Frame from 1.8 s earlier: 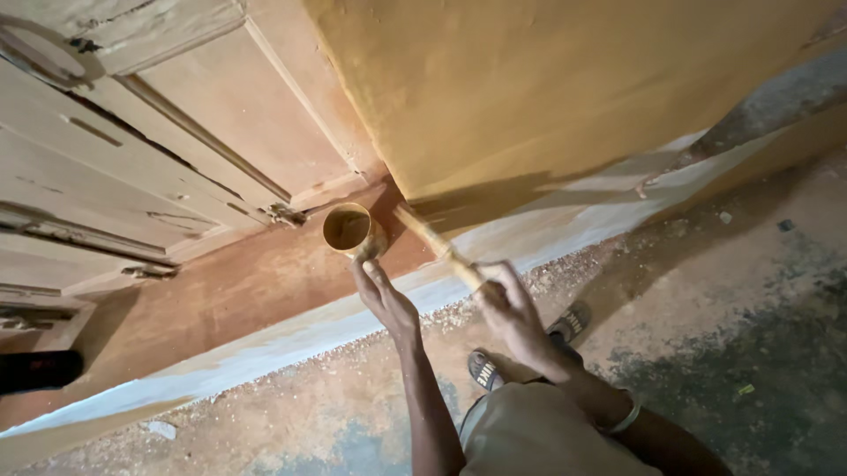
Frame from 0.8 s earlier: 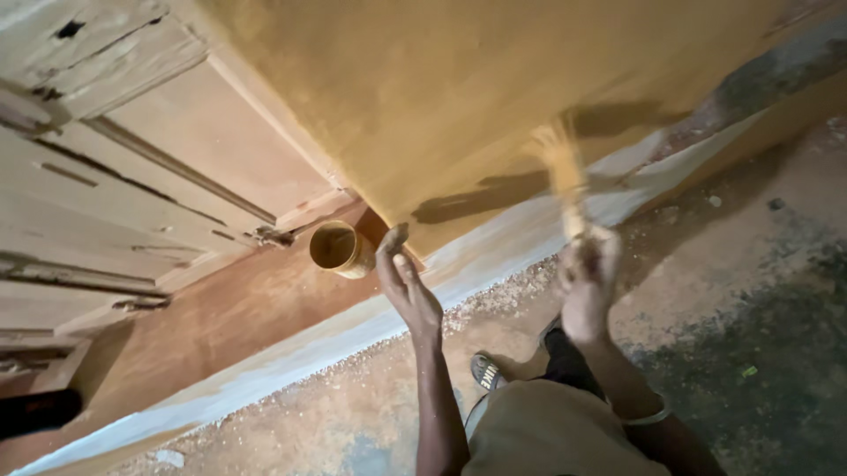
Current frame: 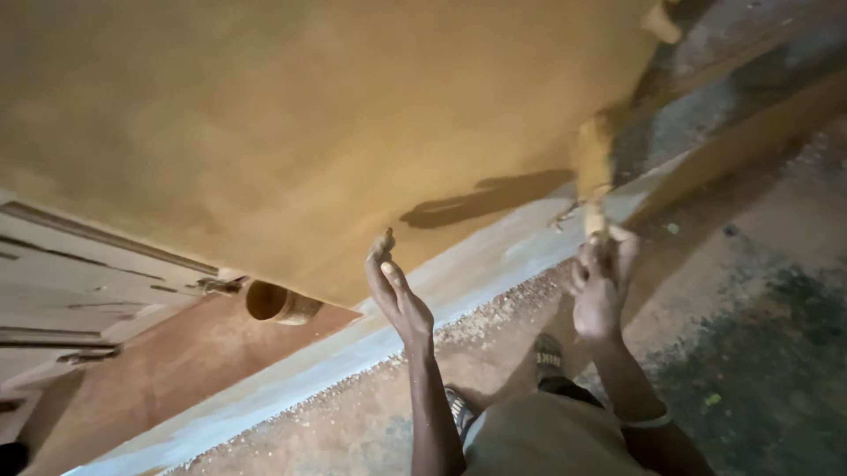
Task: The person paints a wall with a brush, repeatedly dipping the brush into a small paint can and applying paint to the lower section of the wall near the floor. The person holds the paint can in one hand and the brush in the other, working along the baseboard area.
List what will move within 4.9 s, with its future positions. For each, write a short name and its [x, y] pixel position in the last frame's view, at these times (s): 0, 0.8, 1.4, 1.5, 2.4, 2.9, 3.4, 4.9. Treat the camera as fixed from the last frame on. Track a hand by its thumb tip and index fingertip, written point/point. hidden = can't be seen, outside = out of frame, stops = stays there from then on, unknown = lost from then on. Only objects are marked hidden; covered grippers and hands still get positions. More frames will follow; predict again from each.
wooden-handled paintbrush: [594, 188] [738, 127] [663, 138] [730, 121] [671, 140] [523, 200] [449, 252] [305, 334]
left hand: [386, 263]/[386, 240] [529, 195]/[508, 179] [512, 201]/[494, 187] [521, 197]/[500, 182] [474, 218]/[457, 200] [409, 241]/[402, 223] [358, 277]/[358, 249] [217, 352]/[233, 312]
right hand: [592, 239]/[593, 223] [718, 186]/[728, 170] [687, 184]/[685, 171] [722, 181]/[731, 165] [662, 203]/[673, 188] [562, 250]/[558, 235] [502, 296]/[495, 278] [356, 378]/[355, 364]

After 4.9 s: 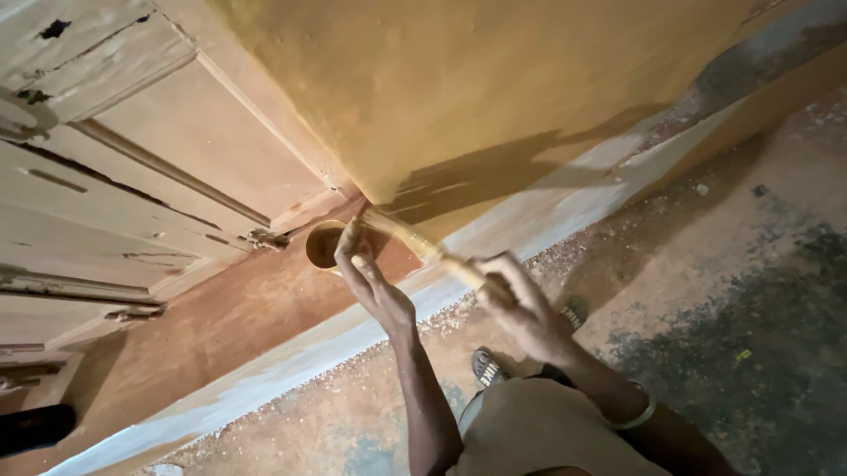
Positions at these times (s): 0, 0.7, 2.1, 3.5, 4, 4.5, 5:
wooden-handled paintbrush: [426, 249] [412, 250] [492, 201] [529, 165] [425, 252] [287, 271] [307, 260]
left hand: [355, 256]/[354, 224] [341, 272]/[342, 233] [380, 256]/[373, 221] [366, 254]/[363, 230] [323, 326]/[322, 308] [280, 325]/[281, 316] [289, 281]/[284, 276]
right hand: [485, 290]/[480, 278] [460, 293]/[455, 278] [521, 256]/[521, 245] [537, 222]/[546, 208] [474, 285]/[453, 264] [332, 293]/[306, 266] [317, 255]/[321, 257]

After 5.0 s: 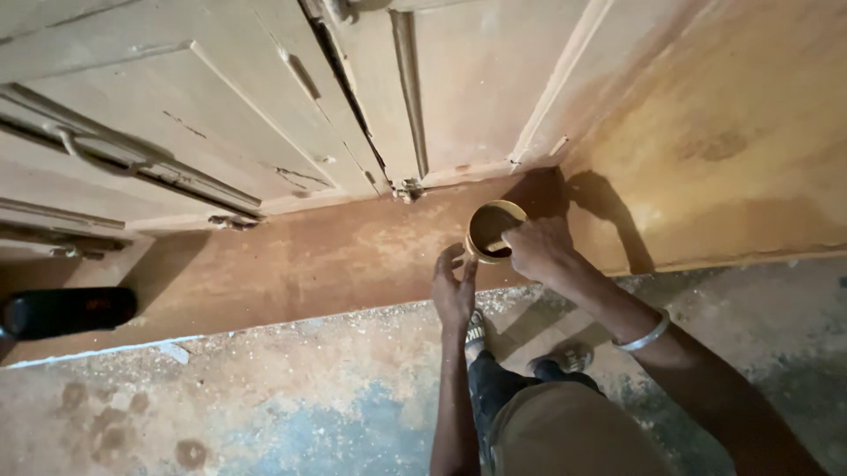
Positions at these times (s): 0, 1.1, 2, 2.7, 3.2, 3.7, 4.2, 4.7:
wooden-handled paintbrush: [500, 245] [531, 256] [550, 280] [534, 260] [555, 280] [532, 257] [560, 283] [543, 257]
left hand: [473, 258]/[459, 247] [481, 249]/[471, 241] [481, 249]/[472, 240] [484, 250]/[476, 241] stops
right hand: [521, 246]/[514, 247] [574, 291]/[544, 256] [584, 327]/[567, 285] [565, 274]/[560, 287] [591, 295]/[584, 304] [562, 283]/[563, 266] [594, 314]/[594, 293] [572, 297]/[578, 268]

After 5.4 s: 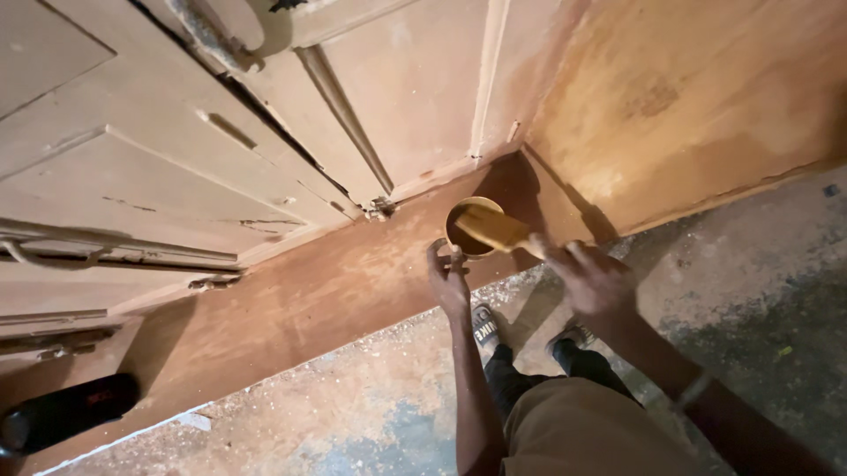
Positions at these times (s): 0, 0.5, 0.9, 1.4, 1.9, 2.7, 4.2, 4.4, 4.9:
wooden-handled paintbrush: [513, 235] [523, 248] [564, 257] [727, 249] outside outside [832, 175] [811, 200] outside
left hand: [455, 246]/[445, 239] [459, 245]/[448, 236] [457, 240]/[445, 234] [590, 241]/[579, 240] [822, 192]/[801, 178] [838, 160]/[819, 151] [817, 168]/[770, 163] [817, 173]/[777, 167] [846, 162]/[796, 154]
right hand: [569, 264]/[547, 236] [567, 281]/[545, 250] [604, 292]/[601, 263] [763, 284]/[752, 265] outside outside [840, 220]/outside [825, 228]/[828, 202] outside

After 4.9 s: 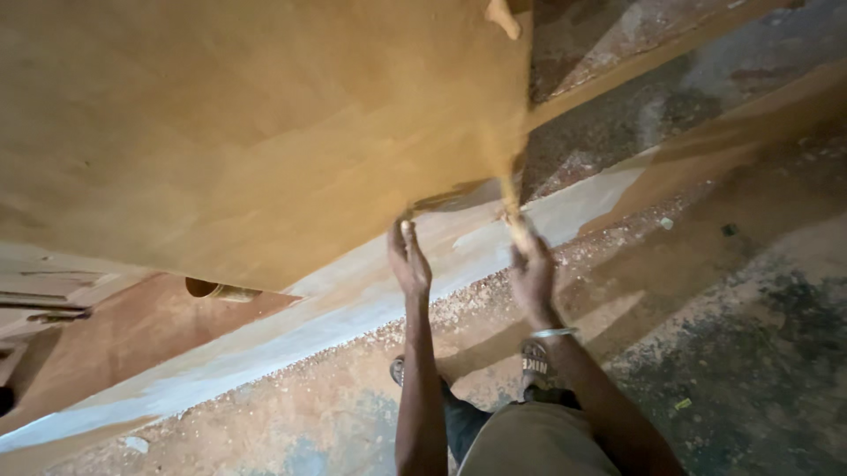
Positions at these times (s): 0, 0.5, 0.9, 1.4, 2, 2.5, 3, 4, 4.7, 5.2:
wooden-handled paintbrush: [510, 198] [517, 203] [435, 243] [565, 195] [506, 208] [428, 261] [469, 233] [400, 257] [352, 290] [400, 258]
left hand: [405, 224]/[404, 211] [399, 230]/[400, 219] [369, 247]/[372, 235] [399, 232]/[409, 222] [379, 238]/[381, 223] [364, 250]/[366, 239] [361, 256]/[363, 244] [340, 266]/[346, 255] [293, 289]/[302, 278] [289, 286]/[302, 272]
right hand: [513, 249]/[519, 220] [521, 242]/[530, 215] [449, 278]/[449, 254] [552, 231]/[567, 204] [513, 247]/[519, 218] [444, 286]/[440, 261] [467, 263]/[474, 234] [418, 288]/[415, 265] [383, 311]/[378, 284] [403, 294]/[405, 262]

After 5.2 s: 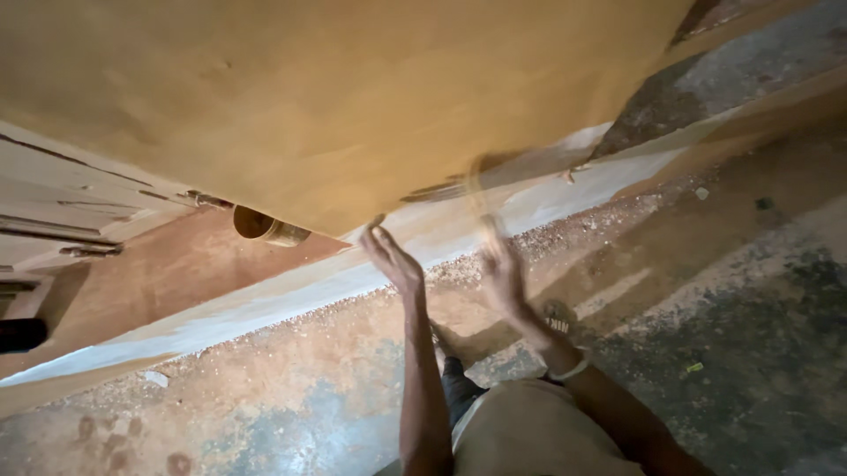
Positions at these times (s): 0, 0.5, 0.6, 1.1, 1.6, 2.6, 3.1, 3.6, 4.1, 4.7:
wooden-handled paintbrush: [483, 214] [543, 201] [515, 206] [431, 229] [337, 271] [405, 240] [335, 268] [319, 274] [466, 219] [601, 181]
left hand: [376, 231]/[382, 219] [349, 231]/[363, 217] [337, 238]/[351, 225] [281, 262]/[299, 242] [246, 271]/[266, 246] [238, 269]/[267, 246] [218, 270]/[242, 243] [240, 271]/[265, 251] [311, 247]/[334, 229] [402, 204]/[416, 191]
right hand: [483, 252]/[489, 219] [526, 241]/[544, 220] [498, 249]/[516, 224] [424, 269]/[438, 245] [358, 302]/[353, 276] [400, 281]/[416, 255] [352, 304]/[348, 276] [330, 307]/[334, 277] [449, 259]/[467, 235] [573, 220]/[597, 197]

